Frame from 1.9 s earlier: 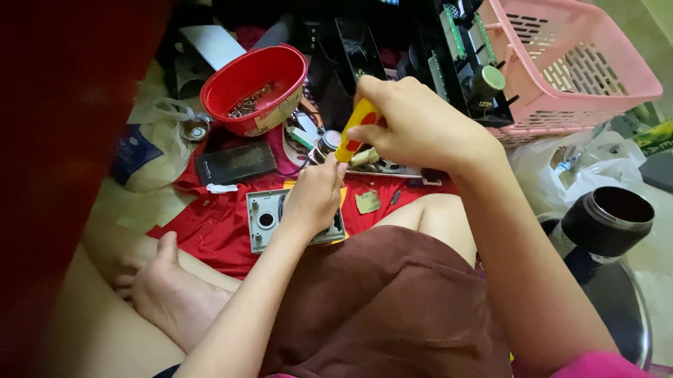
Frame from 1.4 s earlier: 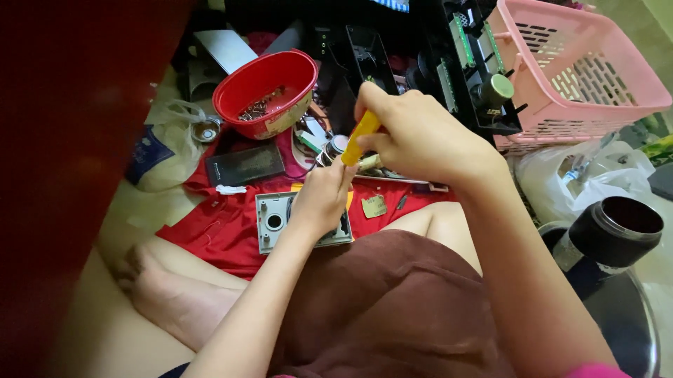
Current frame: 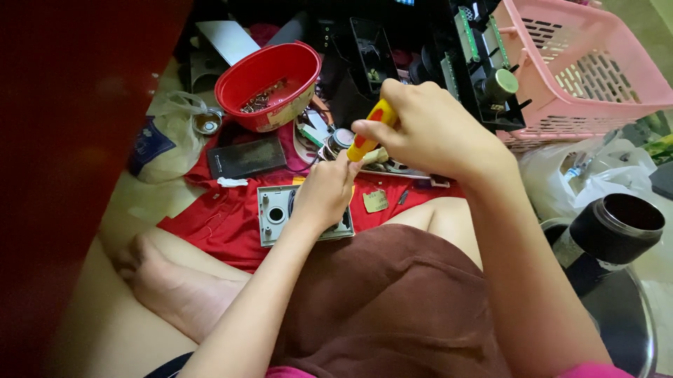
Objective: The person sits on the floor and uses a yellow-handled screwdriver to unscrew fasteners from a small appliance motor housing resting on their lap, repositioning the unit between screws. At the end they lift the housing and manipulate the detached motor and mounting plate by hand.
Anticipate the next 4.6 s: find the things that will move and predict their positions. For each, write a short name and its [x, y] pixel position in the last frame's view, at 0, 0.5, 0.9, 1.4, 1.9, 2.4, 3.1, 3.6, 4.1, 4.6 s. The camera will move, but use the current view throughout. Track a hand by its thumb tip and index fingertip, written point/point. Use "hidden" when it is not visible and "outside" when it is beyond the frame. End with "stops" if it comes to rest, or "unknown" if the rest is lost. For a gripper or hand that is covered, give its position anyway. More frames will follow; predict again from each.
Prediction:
left hand: [354, 163]/[348, 167] [353, 164]/[347, 165] [353, 164]/[345, 172] [353, 164]/[345, 168] [352, 164]/[346, 168] [358, 162]/[348, 143] [354, 166]/[351, 159] [352, 168]/[349, 161] [352, 169]/[346, 164] [350, 171]/[343, 162]
right hand: [361, 125]/[400, 122] [368, 142]/[372, 120] [353, 128]/[391, 127] [369, 143]/[366, 113] [366, 143]/[368, 116] [357, 134]/[390, 126] [364, 133]/[398, 122] [369, 143]/[374, 109] [361, 135]/[402, 120] [358, 117]/[397, 128]

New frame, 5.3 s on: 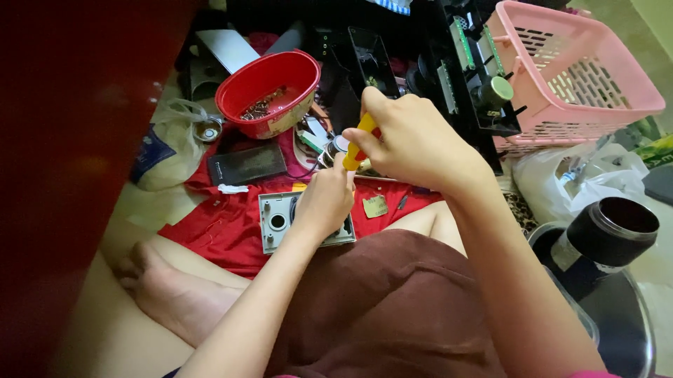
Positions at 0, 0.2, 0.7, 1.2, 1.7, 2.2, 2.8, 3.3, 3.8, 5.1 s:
yellow and red handled screwdriver: [353, 158] [353, 158] [351, 159] [351, 164] [355, 162] [425, 154] [407, 182] [404, 184] [437, 173] [346, 214]
gray rectangular housing with round motor: [306, 219] [306, 219] [306, 219] [306, 219] [306, 219] [306, 219] [318, 222] [312, 226] [329, 221] [297, 209]
left hand: [350, 177]/[344, 167] [349, 176]/[343, 163] [356, 179]/[344, 156] [357, 184]/[343, 158] [356, 184]/[343, 154] [366, 197]/[343, 152] [341, 196]/[338, 178] [341, 214]/[343, 193] [299, 197]/[296, 183] [294, 225]/[284, 225]
right hand: [353, 136]/[377, 124] [351, 130]/[383, 125] [358, 152]/[374, 118] [349, 143]/[381, 125] [356, 136]/[387, 128] [460, 132]/[478, 144] [452, 184]/[443, 203] [451, 184]/[440, 203] [484, 179]/[468, 195] [365, 197]/[387, 188]

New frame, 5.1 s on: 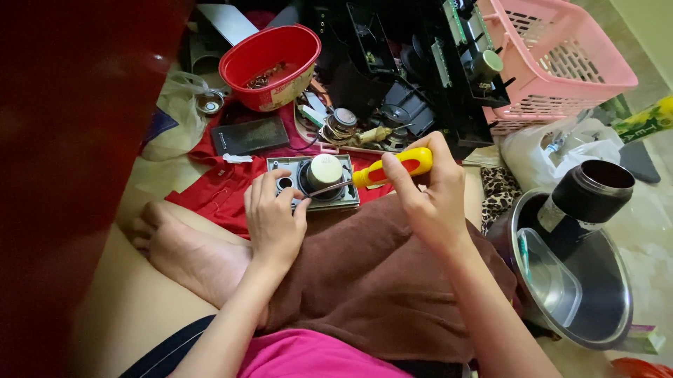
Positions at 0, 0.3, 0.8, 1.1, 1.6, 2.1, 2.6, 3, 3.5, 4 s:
yellow and red handled screwdriver: [368, 176] [361, 177] [330, 167] [312, 155] [314, 161] [326, 165] [328, 159] [323, 162] stops
right hand: [386, 159]/[404, 153] [376, 162]/[394, 152] [328, 157]/[351, 142] [297, 141]/[324, 123] [305, 159]/[316, 129] [338, 168]/[324, 143] [339, 164]/[338, 133] [318, 153]/[349, 133] [354, 162]/[333, 142] [345, 171]/[322, 136]

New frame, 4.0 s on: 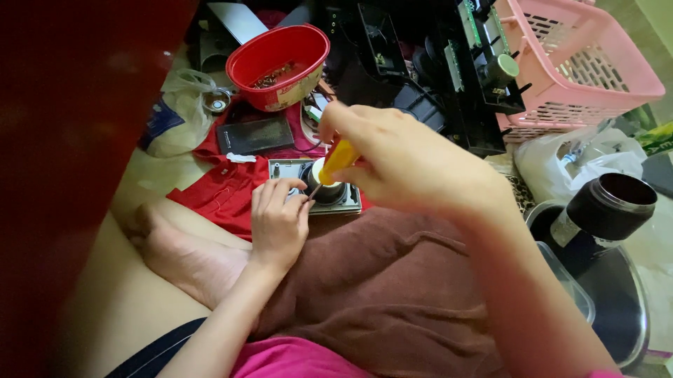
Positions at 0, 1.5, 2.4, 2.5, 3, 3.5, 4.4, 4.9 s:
yellow and red handled screwdriver: [330, 170] [329, 162] [353, 163] [356, 164] [362, 167] [356, 179] [337, 175] [325, 175]
right hand: [353, 176]/[330, 137] [325, 180]/[342, 148] [362, 155]/[382, 145] [367, 155]/[389, 146] [373, 158]/[392, 145] [366, 170]/[385, 157] [345, 172]/[369, 152] [331, 180]/[331, 151]

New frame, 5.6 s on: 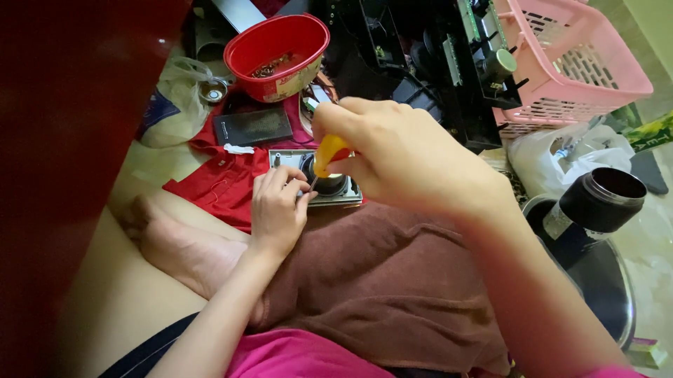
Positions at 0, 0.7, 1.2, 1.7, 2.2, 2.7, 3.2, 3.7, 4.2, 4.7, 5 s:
yellow and red handled screwdriver: [324, 163] [331, 159] [332, 153] [326, 160] [328, 154] [343, 149] [337, 164] [342, 153] [343, 163] [341, 168] [339, 168]
gray rectangular housing with round motor: [316, 178] [316, 179] [316, 180] [316, 182] [294, 182] [310, 192] [313, 189] [311, 179] [304, 177] stops
left hand: [310, 193]/[307, 192] [312, 194]/[308, 192] [310, 193]/[308, 192] [330, 196]/[317, 176] [361, 152]/[351, 146] [338, 136]/[343, 176] [353, 163]/[350, 172] [359, 168]/[360, 166] [369, 175]/[346, 183] [362, 181]/[348, 179] [365, 185]/[336, 183]
right hand: [347, 167]/[328, 139] [317, 150]/[362, 130] [303, 157]/[352, 136] [300, 152]/[363, 129] [321, 162]/[331, 118] [317, 152]/[370, 136] [364, 169]/[346, 146] [337, 157]/[353, 129] [346, 175]/[354, 141] [342, 180]/[360, 155] [331, 183]/[354, 143]

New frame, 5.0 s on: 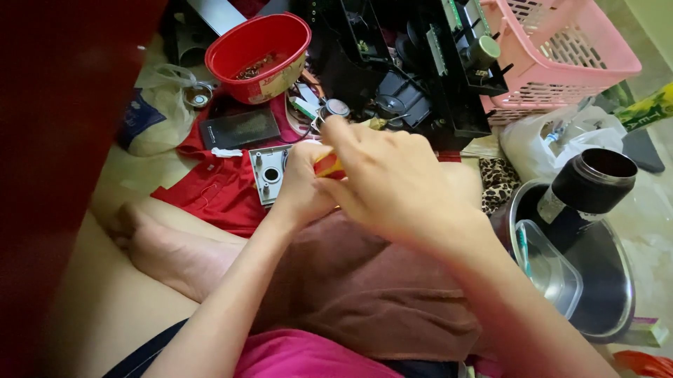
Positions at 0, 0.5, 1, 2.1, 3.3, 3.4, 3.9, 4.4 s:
yellow and red handled screwdriver: [326, 165] [322, 166] [324, 166] [322, 161] [320, 157] [316, 159] [313, 172] [324, 161]
gray rectangular housing with round motor: [287, 175] [287, 175] [287, 175] [287, 175] [287, 175] [287, 175] [307, 183] [304, 175]
left hand: [354, 181]/[325, 180] [340, 168]/[331, 173] [340, 171]/[332, 174] [343, 170]/[324, 177] [337, 147]/[333, 161] [350, 161]/[325, 170] [322, 205]/[307, 129] [310, 180]/[312, 139]
right hand: [318, 180]/[337, 139] [322, 177]/[325, 144] [316, 173]/[335, 143] [306, 170]/[344, 142] [312, 161]/[353, 139] [333, 174]/[325, 130] [332, 171]/[333, 150] [322, 149]/[341, 117]

